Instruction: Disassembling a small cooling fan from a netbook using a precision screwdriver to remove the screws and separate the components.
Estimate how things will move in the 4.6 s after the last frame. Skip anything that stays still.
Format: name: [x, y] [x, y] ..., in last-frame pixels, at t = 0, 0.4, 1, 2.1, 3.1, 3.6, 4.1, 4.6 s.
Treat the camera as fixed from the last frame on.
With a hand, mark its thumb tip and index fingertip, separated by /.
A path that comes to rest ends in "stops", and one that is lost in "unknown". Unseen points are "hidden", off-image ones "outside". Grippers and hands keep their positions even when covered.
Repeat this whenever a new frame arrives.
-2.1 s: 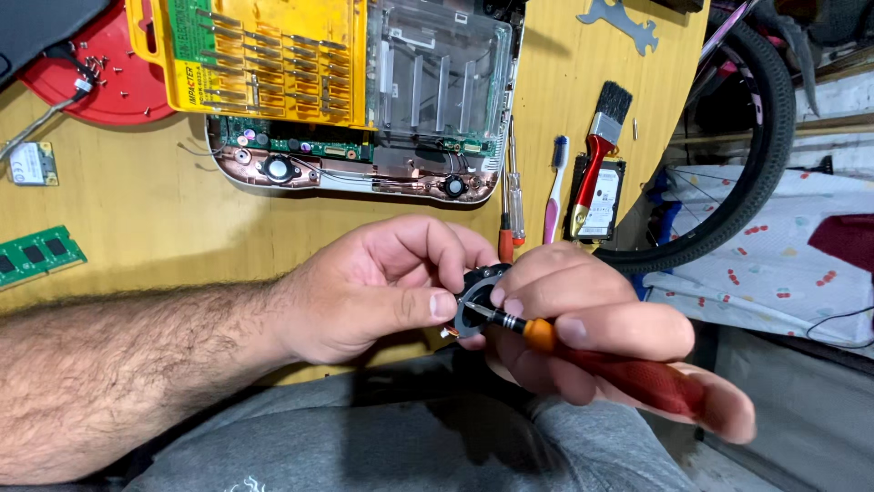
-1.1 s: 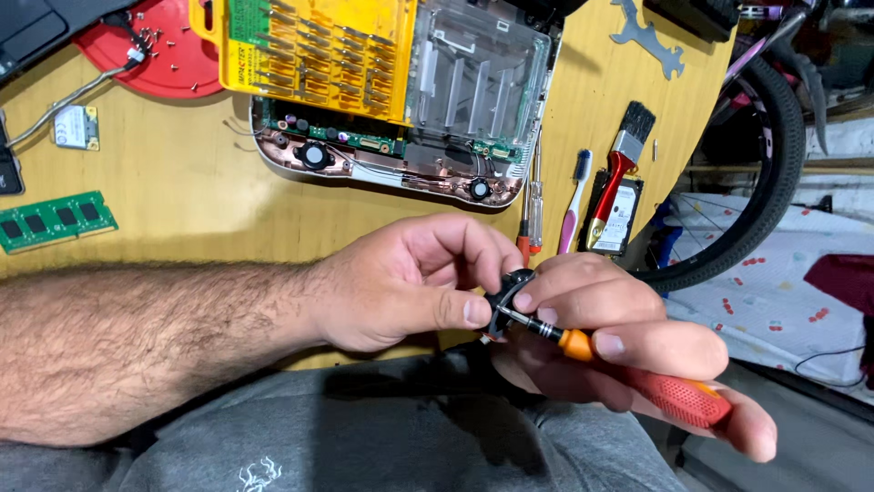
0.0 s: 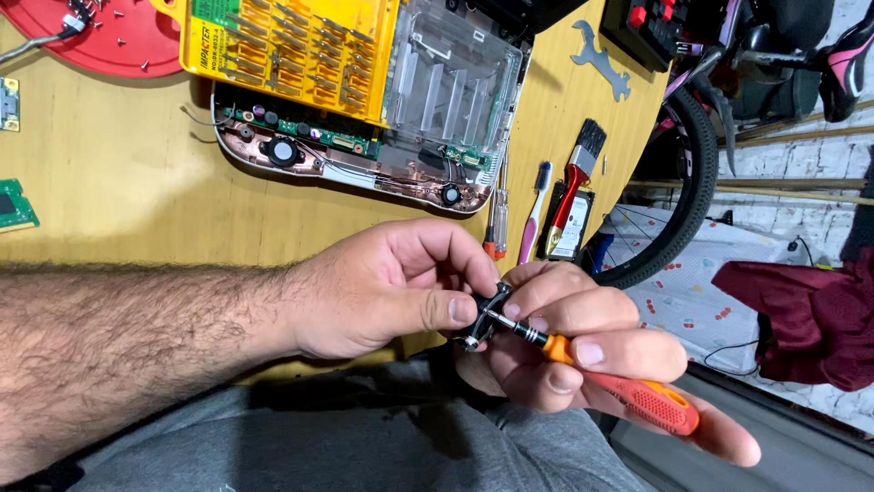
small black cooling fan: [485, 316] [484, 315] [481, 317] [458, 315] [455, 315] [453, 317] [453, 322] [454, 313]
red and orange precision screwdriver: [595, 372] [595, 371] [592, 375] [580, 350] [585, 333] [581, 337] stops
left hand: [470, 314]/[488, 286] [472, 316]/[486, 288] [470, 316]/[485, 291] [455, 305]/[471, 281] [456, 308]/[473, 283] [453, 313]/[473, 285] [451, 324]/[472, 291] [455, 316]/[472, 285]
right hand: [566, 372]/[595, 355] [567, 371]/[594, 357] [562, 373]/[590, 359] [547, 343]/[722, 406] [541, 332]/[724, 380] [538, 342]/[717, 380] [530, 356]/[723, 376] [545, 340]/[712, 373]

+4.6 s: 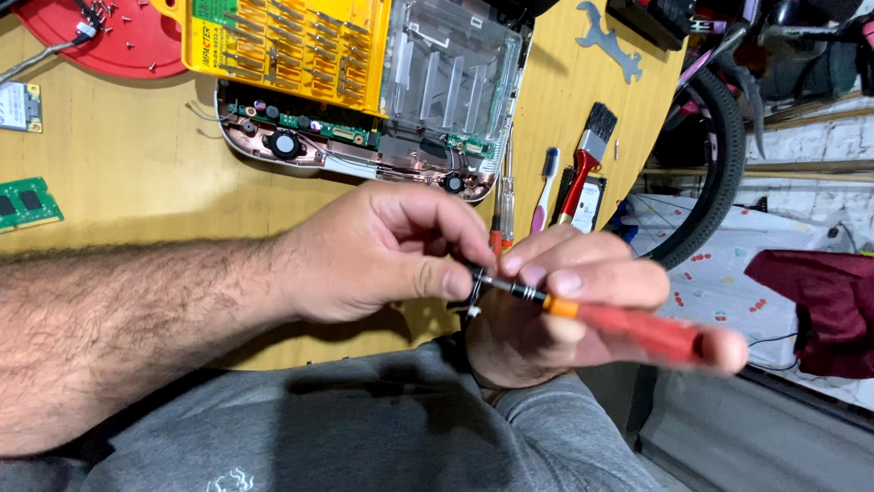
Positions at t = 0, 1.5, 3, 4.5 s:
red and orange precision screwdriver: [595, 316] [488, 275] [461, 270] [469, 237]
left hand: [469, 291]/[486, 261] [462, 274]/[431, 264] [405, 256]/[395, 255] [460, 237]/[435, 236]
right hand: [561, 315]/[739, 345] [455, 259]/[452, 247] [417, 272]/[423, 248] [462, 243]/[455, 220]

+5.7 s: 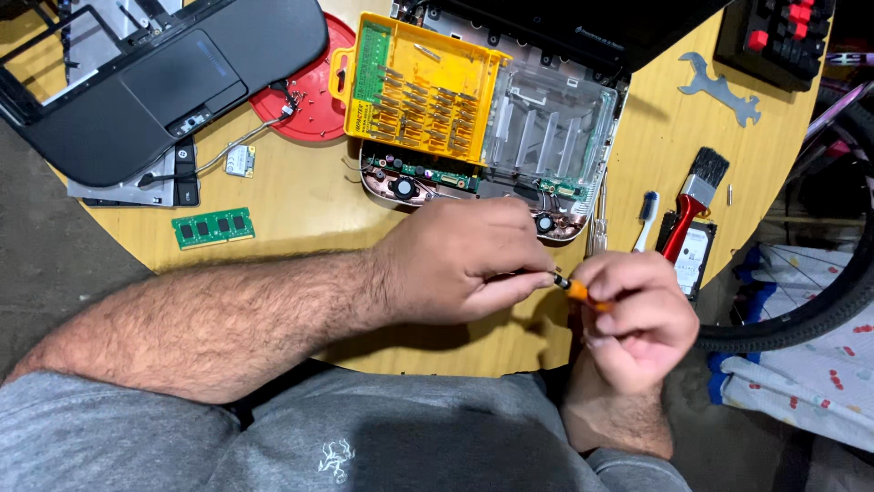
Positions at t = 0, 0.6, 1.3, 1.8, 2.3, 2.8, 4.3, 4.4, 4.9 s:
small black cooling fan: hidden [510, 265] [526, 258] [545, 261] [567, 274] [561, 280] [543, 209] [536, 203] [500, 236]
red and orange precision screwdriver: [587, 295] [650, 324] [609, 260] [626, 258] [684, 271] [663, 287] [645, 319] [630, 323] [544, 297]
left hand: [544, 275]/[542, 274] [558, 297]/[572, 262] [491, 290]/[537, 226] [523, 281]/[564, 222] [524, 290]/[591, 229] [542, 282]/[583, 235] [529, 216]/[522, 209] [524, 209]/[518, 204] [522, 239]/[531, 221]
right hand: [585, 332]/[602, 329] [640, 338]/[693, 333] [517, 310]/[575, 288] [532, 286]/[584, 285] [559, 305]/[641, 304] [557, 306]/[622, 316] [620, 351]/[638, 290] [600, 346]/[611, 291] [527, 300]/[535, 286]

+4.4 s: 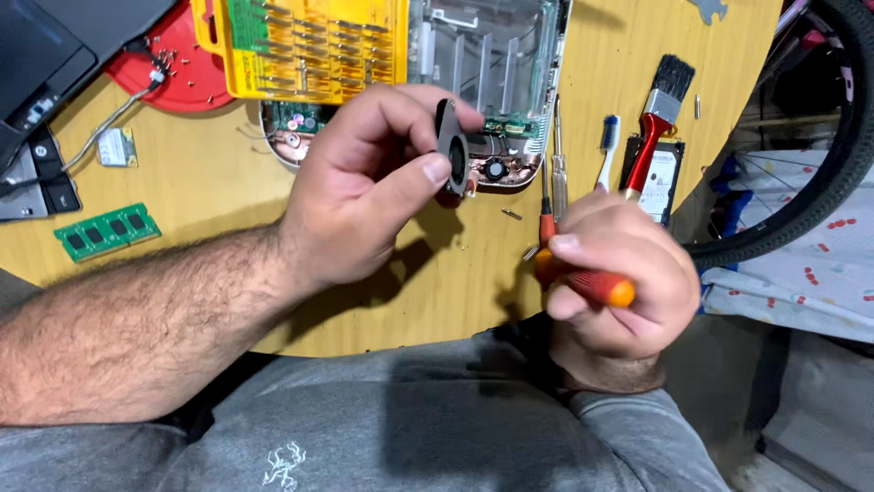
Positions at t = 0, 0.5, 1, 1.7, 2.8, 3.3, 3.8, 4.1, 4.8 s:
small black cooling fan: [452, 150] [427, 195] hidden hidden [445, 264] [432, 236] [431, 242] [436, 257] hidden
red and orange precision screwdriver: [579, 276] [496, 253] [542, 259] [574, 280] [562, 311] [562, 312] [585, 311] [597, 324] [589, 322]
left hand: [439, 160]/[432, 155] [453, 194]/[460, 172] [449, 228]/[489, 224] [482, 264]/[479, 262] [479, 242]/[494, 237] [487, 256]/[495, 244] [490, 256]/[502, 249] [492, 266]/[505, 263] [490, 272]/[501, 267]
right hand: [549, 306]/[556, 242] [478, 259]/[487, 241] [543, 270]/[543, 242] [591, 304]/[591, 267] [566, 355]/[588, 324] [563, 351]/[586, 325] [604, 360]/[613, 319] [625, 372]/[627, 326] [618, 367]/[618, 327]

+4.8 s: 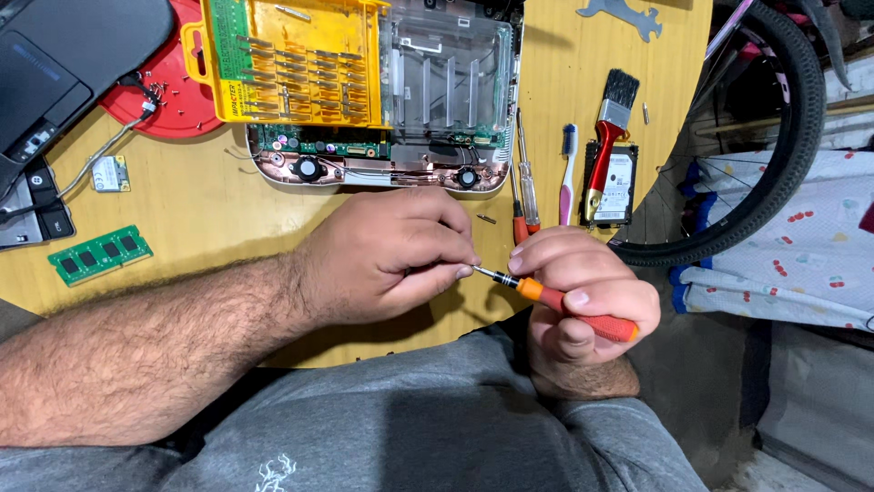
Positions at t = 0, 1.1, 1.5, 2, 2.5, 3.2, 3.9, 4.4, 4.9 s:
small black cooling fan: hidden [447, 213] [461, 226] [459, 239] [459, 243] [460, 244] [458, 255] [457, 263] [466, 273]
red and orange precision screwdriver: [554, 298] [598, 278] [579, 257] [561, 244] [556, 244] [554, 259] [578, 266] stops
left hand: [465, 264]/[476, 259] [435, 244]/[398, 189] [447, 253]/[444, 220] [446, 248]/[443, 240] [448, 258]/[442, 247] [451, 260]/[444, 251] [455, 259]/[480, 228] [458, 279]/[463, 255] [461, 290]/[469, 268]
right hand: [581, 332]/[580, 301] [669, 333]/[632, 267] [643, 298]/[611, 244] [620, 265]/[584, 227] [616, 256]/[578, 228] [610, 290]/[582, 243] [624, 305]/[602, 248] [613, 309]/[667, 244] [614, 304]/[700, 254]

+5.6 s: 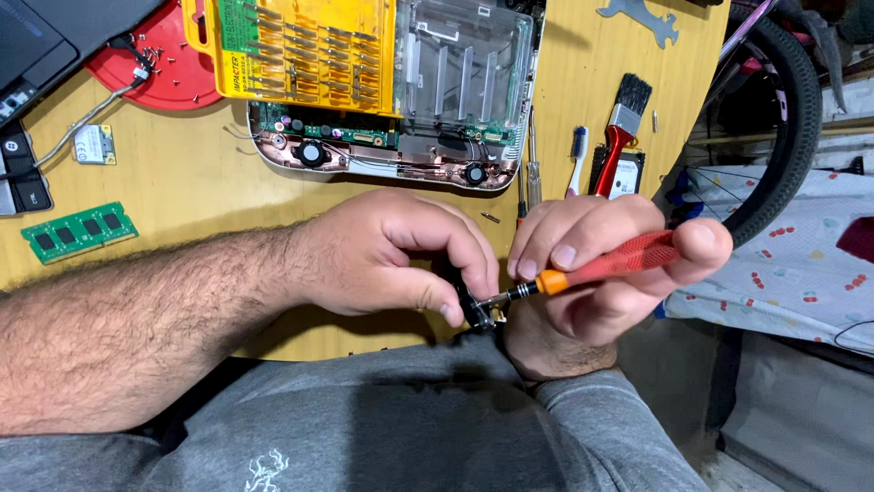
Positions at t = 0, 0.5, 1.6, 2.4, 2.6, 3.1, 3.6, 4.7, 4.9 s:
small black cooling fan: [467, 297] [461, 313] [455, 315] [456, 316] [457, 314] [454, 309] [456, 305] [459, 276] [460, 245]
red and orange precision screwdriver: [584, 272] [573, 284] [572, 288] [568, 292] [569, 290] [568, 283] [563, 277] [603, 292] [683, 242]
left hand: [463, 322]/[482, 293] [458, 335]/[474, 310] [454, 333]/[471, 312] [453, 330]/[470, 308] [454, 328]/[467, 309] [451, 319]/[468, 299] [454, 312]/[470, 291] [456, 293]/[474, 259] [462, 247]/[484, 219]
right hand: [617, 310]/[689, 233] [573, 313]/[678, 248] [569, 311]/[666, 262] [573, 313]/[587, 285] [577, 305]/[644, 284] [570, 311]/[652, 268] [574, 294]/[637, 267] [640, 315]/[651, 291] [719, 277]/[720, 240]

